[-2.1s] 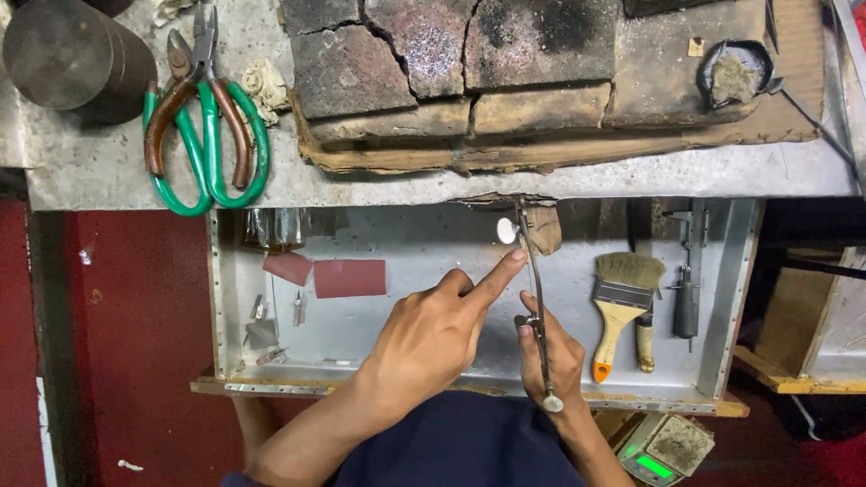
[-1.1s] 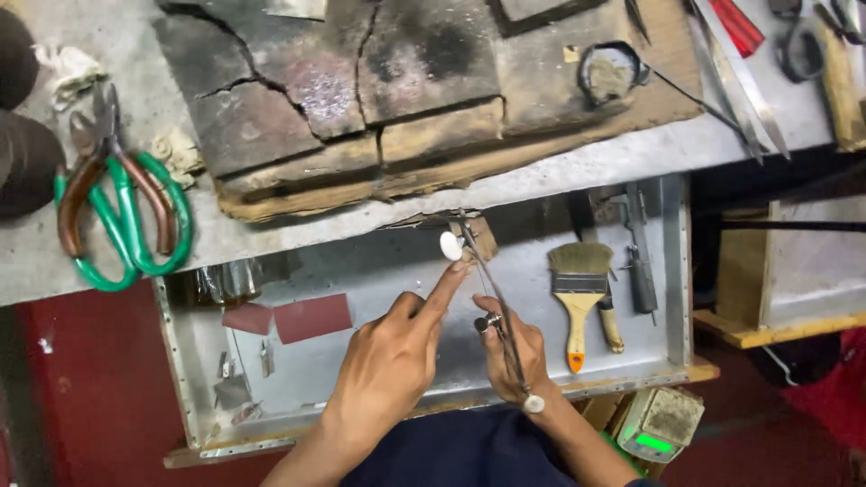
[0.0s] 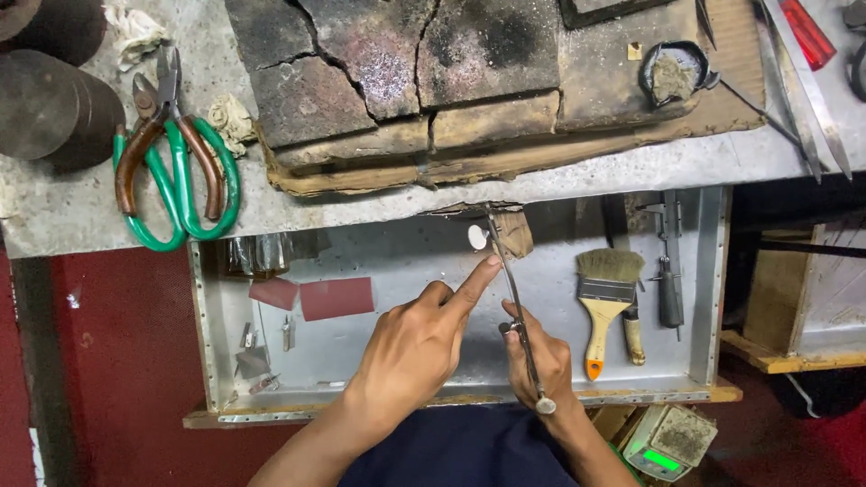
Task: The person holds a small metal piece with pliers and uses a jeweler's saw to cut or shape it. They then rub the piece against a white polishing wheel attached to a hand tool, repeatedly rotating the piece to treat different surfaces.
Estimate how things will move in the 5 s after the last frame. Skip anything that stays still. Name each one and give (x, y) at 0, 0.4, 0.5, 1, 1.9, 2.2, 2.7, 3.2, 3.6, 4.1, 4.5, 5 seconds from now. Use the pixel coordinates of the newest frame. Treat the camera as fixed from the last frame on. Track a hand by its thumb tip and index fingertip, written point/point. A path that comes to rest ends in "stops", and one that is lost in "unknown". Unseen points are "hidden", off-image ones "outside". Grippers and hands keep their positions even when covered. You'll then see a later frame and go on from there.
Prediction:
jeweler's saw: (517, 306) (517, 295) (513, 293) (532, 301) (518, 298) (511, 270) (524, 303) (513, 265) (528, 307) (530, 316) (524, 307) (525, 303)
right hand: (512, 335)/(512, 303) (507, 319)/(505, 285) (506, 317)/(505, 284) (515, 322)/(506, 295) (510, 319)/(501, 297) (503, 299)/(500, 275) (514, 324)/(506, 306) (503, 295)/(503, 279) (513, 323)/(504, 315) (517, 328)/(512, 321) (514, 320)/(511, 312) (512, 311)/(509, 299)

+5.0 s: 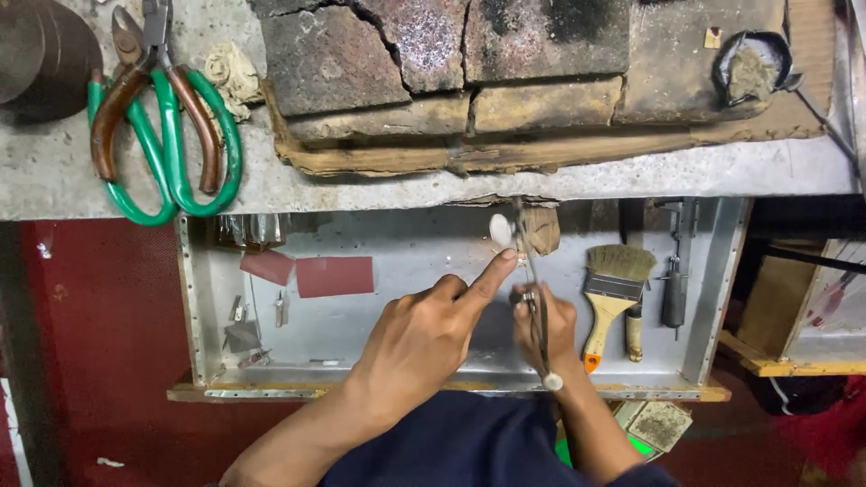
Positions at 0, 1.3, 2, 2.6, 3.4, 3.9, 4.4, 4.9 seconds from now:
jeweler's saw: (536, 295) (535, 313) (530, 272) (525, 293) (523, 269) (522, 273) (524, 276) (534, 286)
right hand: (523, 303)/(518, 289) (524, 315)/(520, 314) (520, 281)/(520, 286) (521, 293)/(514, 288) (517, 277)/(515, 273) (516, 277)/(516, 270) (516, 283)/(511, 275) (517, 291)/(517, 277)

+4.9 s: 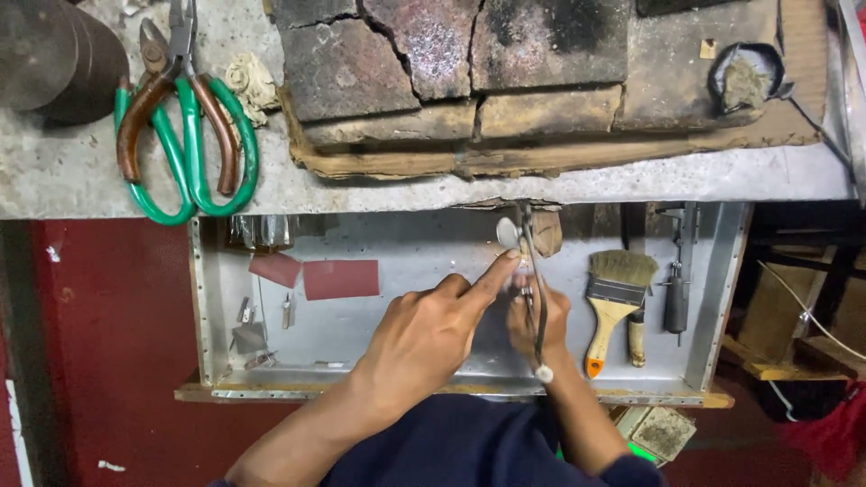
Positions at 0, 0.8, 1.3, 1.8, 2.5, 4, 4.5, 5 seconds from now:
jeweler's saw: (539, 289) (549, 270) (540, 273) (529, 283) (515, 303) (534, 268) (529, 265) (527, 279)
right hand: (522, 295)/(522, 281) (526, 280)/(524, 289) (524, 278)/(518, 268) (522, 285)/(515, 273) (514, 302)/(514, 306) (523, 282)/(514, 268) (521, 275)/(516, 267) (520, 283)/(516, 278)

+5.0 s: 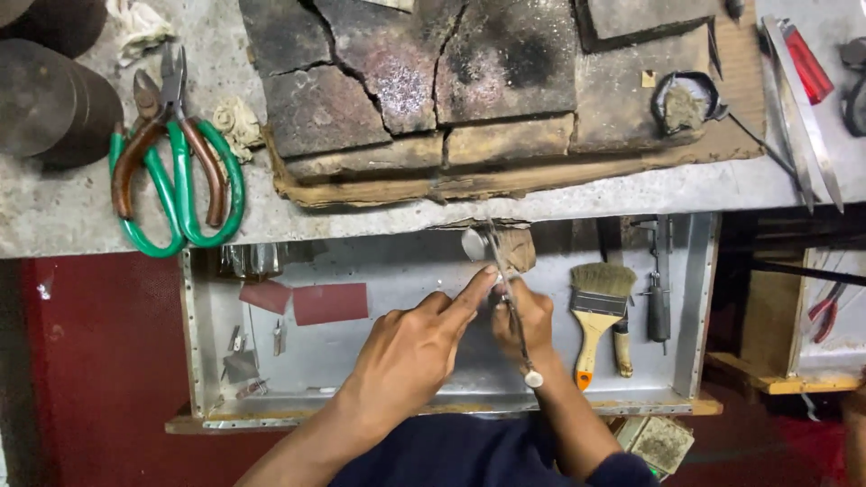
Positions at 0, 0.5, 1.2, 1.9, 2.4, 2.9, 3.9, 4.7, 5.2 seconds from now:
jeweler's saw: (510, 298) (513, 313) (516, 314) (512, 319) (518, 326) (518, 326) (512, 313) (517, 328) (514, 329)
right hand: (503, 301)/(500, 296) (508, 310)/(505, 312) (510, 310)/(506, 317) (512, 319)/(507, 317) (509, 322)/(513, 332) (515, 323)/(506, 322) (507, 311)/(504, 313) (513, 325)/(512, 333) (513, 321)/(513, 334)

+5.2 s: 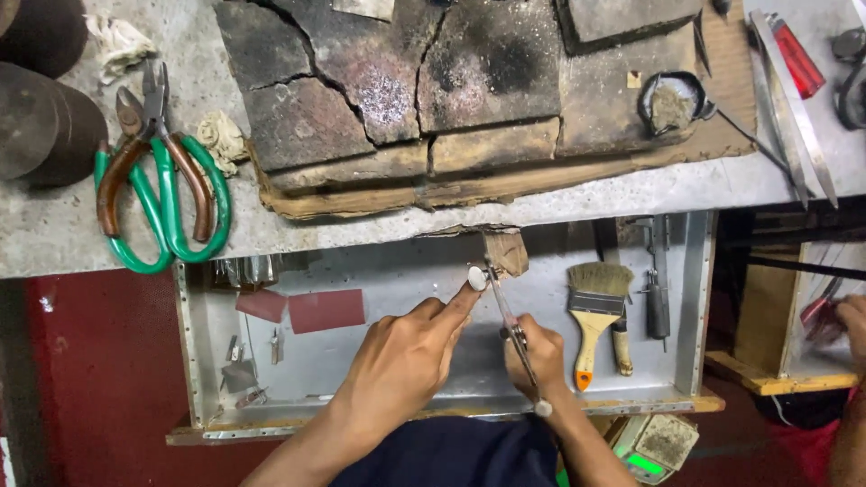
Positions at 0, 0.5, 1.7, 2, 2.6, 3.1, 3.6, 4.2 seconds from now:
jeweler's saw: (511, 330) (509, 322) (509, 323) (488, 292) (505, 320) (512, 326) (513, 329) (505, 306)
right hand: (511, 323)/(510, 336) (512, 324)/(509, 329) (509, 324)/(507, 329) (496, 300)/(496, 299) (511, 324)/(505, 318) (512, 321)/(511, 331) (513, 325)/(518, 340) (507, 309)/(508, 318)

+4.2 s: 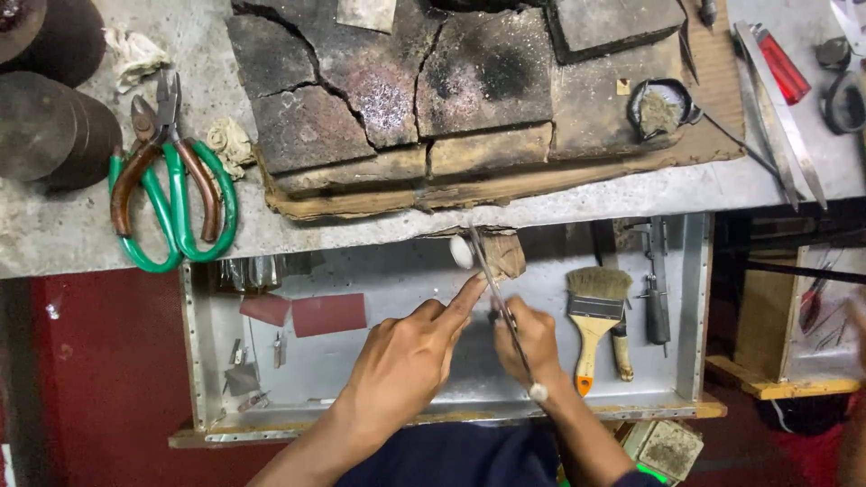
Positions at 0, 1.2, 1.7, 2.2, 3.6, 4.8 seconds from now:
jeweler's saw: (503, 311) (506, 321) (562, 329) (692, 200) (682, 239) (503, 293)
right hand: (505, 314)/(506, 323) (510, 323)/(507, 330) (529, 316)/(522, 327) (629, 235)/(590, 250) (606, 265)/(587, 263) (495, 309)/(492, 297)

